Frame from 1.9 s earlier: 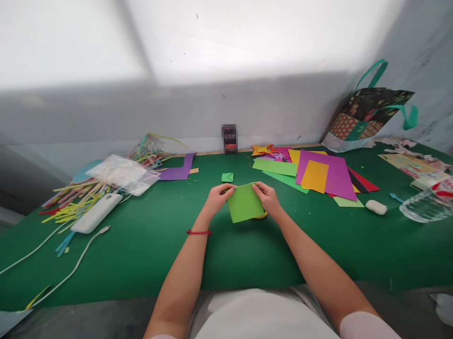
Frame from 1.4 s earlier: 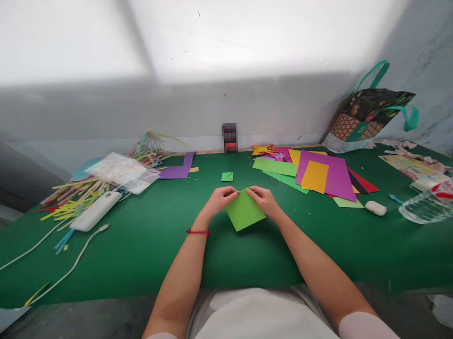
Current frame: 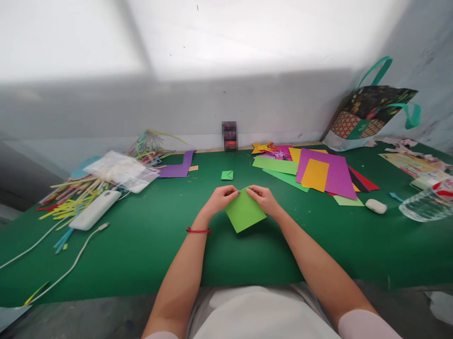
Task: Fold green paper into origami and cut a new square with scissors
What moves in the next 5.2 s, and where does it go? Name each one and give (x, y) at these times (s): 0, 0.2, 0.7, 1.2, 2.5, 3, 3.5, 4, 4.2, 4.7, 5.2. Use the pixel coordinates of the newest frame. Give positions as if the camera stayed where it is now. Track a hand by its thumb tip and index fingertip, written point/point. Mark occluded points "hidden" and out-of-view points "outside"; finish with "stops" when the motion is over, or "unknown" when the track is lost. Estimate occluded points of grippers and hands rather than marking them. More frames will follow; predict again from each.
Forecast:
light green folded paper sheet: (245, 212) (245, 212) (246, 213) (247, 215) (249, 223) (250, 216) (253, 208) (252, 207) stops
left hand: (240, 193)/(236, 199) (239, 193)/(237, 199) (240, 193)/(238, 200) (242, 195)/(239, 201) (246, 200)/(243, 206) (245, 200)/(240, 208) (240, 189)/(237, 208) (237, 186)/(236, 208) (237, 187)/(238, 208) (239, 186)/(238, 204) (242, 191)/(235, 203)
right hand: (246, 191)/(248, 197) (246, 191)/(247, 197) (248, 189)/(248, 196) (247, 192)/(252, 199) (245, 195)/(254, 203) (248, 190)/(256, 199) (255, 183)/(260, 193) stops

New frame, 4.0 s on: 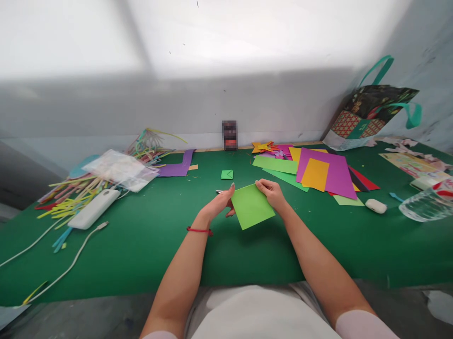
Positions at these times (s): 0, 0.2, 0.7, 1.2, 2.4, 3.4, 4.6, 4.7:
light green folded paper sheet: (252, 206) (253, 205) (253, 204) (253, 203) (252, 194) stops
left hand: (237, 185)/(236, 208) (237, 186)/(238, 208) (239, 186)/(238, 203) (242, 190)/(235, 202) (246, 197)/(244, 205) (248, 201)/(241, 208) (249, 195)/(246, 205) (246, 192)/(241, 202)
right hand: (255, 182)/(259, 192) (256, 181)/(261, 191) (256, 181)/(262, 191) (257, 180)/(261, 191) (263, 176)/(266, 188) (268, 173)/(271, 186) (265, 174)/(266, 187) (266, 174)/(267, 187)

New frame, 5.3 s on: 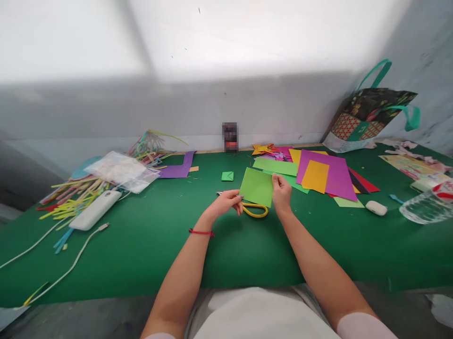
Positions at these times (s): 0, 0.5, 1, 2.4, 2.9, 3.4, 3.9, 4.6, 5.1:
light green folded paper sheet: (256, 187) (257, 187) (256, 188) (250, 186) (250, 186) (250, 186) (251, 185) (251, 185) (242, 188)
left hand: (248, 196)/(239, 202) (245, 189)/(242, 203) (247, 193)/(241, 204) (239, 189)/(228, 196) (240, 189)/(231, 195) (240, 187)/(232, 197) (238, 187)/(229, 196) (237, 184)/(230, 195) (234, 180)/(232, 196)
right hand: (275, 173)/(276, 187) (274, 173)/(275, 187) (273, 173)/(275, 187) (266, 175)/(264, 185) (266, 175)/(264, 184) (266, 175)/(264, 184) (268, 174)/(265, 184) (259, 178)/(262, 190) (256, 193)/(245, 183)

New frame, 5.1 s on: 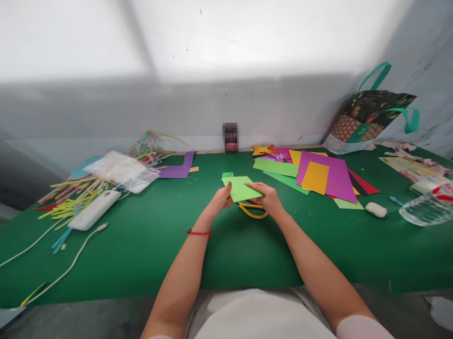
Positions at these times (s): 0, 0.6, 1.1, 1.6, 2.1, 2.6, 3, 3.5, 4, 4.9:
light green folded paper sheet: (242, 188) (241, 186) (242, 187) (242, 187) (242, 186) (239, 183) (240, 188) (257, 175) (255, 176) (245, 194)
left hand: (234, 181)/(232, 197) (238, 188)/(234, 192) (239, 189)/(235, 193) (239, 189)/(234, 193) (238, 188)/(233, 193) (233, 185)/(226, 191) (229, 179)/(231, 192) (216, 176)/(235, 185) (217, 176)/(231, 189) (241, 186)/(226, 199)
right hand: (256, 194)/(245, 183) (265, 176)/(254, 183) (259, 179)/(259, 192) (258, 183)/(256, 194) (259, 181)/(259, 196) (261, 181)/(259, 168) (254, 189)/(248, 188) (269, 175)/(274, 188) (266, 176)/(269, 186) (253, 185)/(251, 190)

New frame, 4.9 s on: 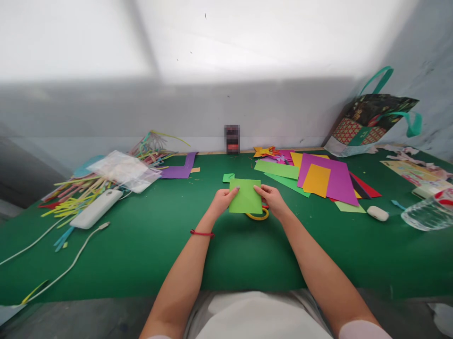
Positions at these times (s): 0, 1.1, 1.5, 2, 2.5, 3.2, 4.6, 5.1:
light green folded paper sheet: (246, 196) (245, 195) (245, 195) (242, 196) (244, 192) (246, 185) (245, 193) (235, 182)
scissors with red and yellow handles: (253, 216) (253, 216) (253, 216) (253, 216) (253, 216) (253, 216) (253, 216) (246, 204)
left hand: (242, 187)/(227, 201) (243, 192)/(244, 193) (242, 192)/(242, 194) (239, 193)/(241, 198) (242, 188)/(240, 196) (240, 187)/(234, 195) (238, 187)/(237, 187) (227, 181)/(226, 180)
right hand: (254, 187)/(252, 191) (247, 196)/(248, 183) (249, 193)/(247, 180) (248, 196)/(241, 184) (248, 191)/(247, 185) (256, 184)/(253, 182) (260, 181)/(257, 190) (249, 196)/(250, 193)

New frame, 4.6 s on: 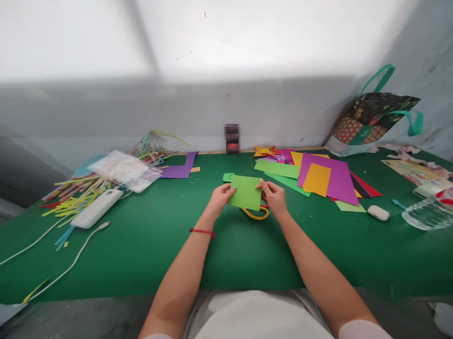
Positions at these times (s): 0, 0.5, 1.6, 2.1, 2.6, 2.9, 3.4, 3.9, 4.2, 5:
light green folded paper sheet: (245, 192) (235, 182) (230, 178) (243, 187) (253, 180) (251, 180) (251, 178) (240, 185) (234, 179) (239, 181)
scissors with red and yellow handles: (248, 211) (246, 203) (251, 193) (263, 180) (277, 179) (273, 178) (267, 180) (260, 184) (272, 178) (275, 178)
left hand: (238, 187)/(237, 186) (227, 180)/(226, 179) (222, 180)/(221, 178) (232, 182)/(230, 179) (239, 195)/(237, 179) (240, 194)/(237, 179) (238, 190)/(239, 184) (235, 185)/(235, 183) (229, 179)/(231, 178) (232, 184)/(228, 179)
right hand: (260, 180)/(257, 189) (249, 195)/(250, 193) (248, 198)/(248, 185) (253, 186)/(261, 178) (264, 180)/(272, 178) (262, 180)/(269, 180) (257, 182)/(263, 179) (250, 191)/(257, 179) (259, 182)/(266, 177) (263, 180)/(269, 177)

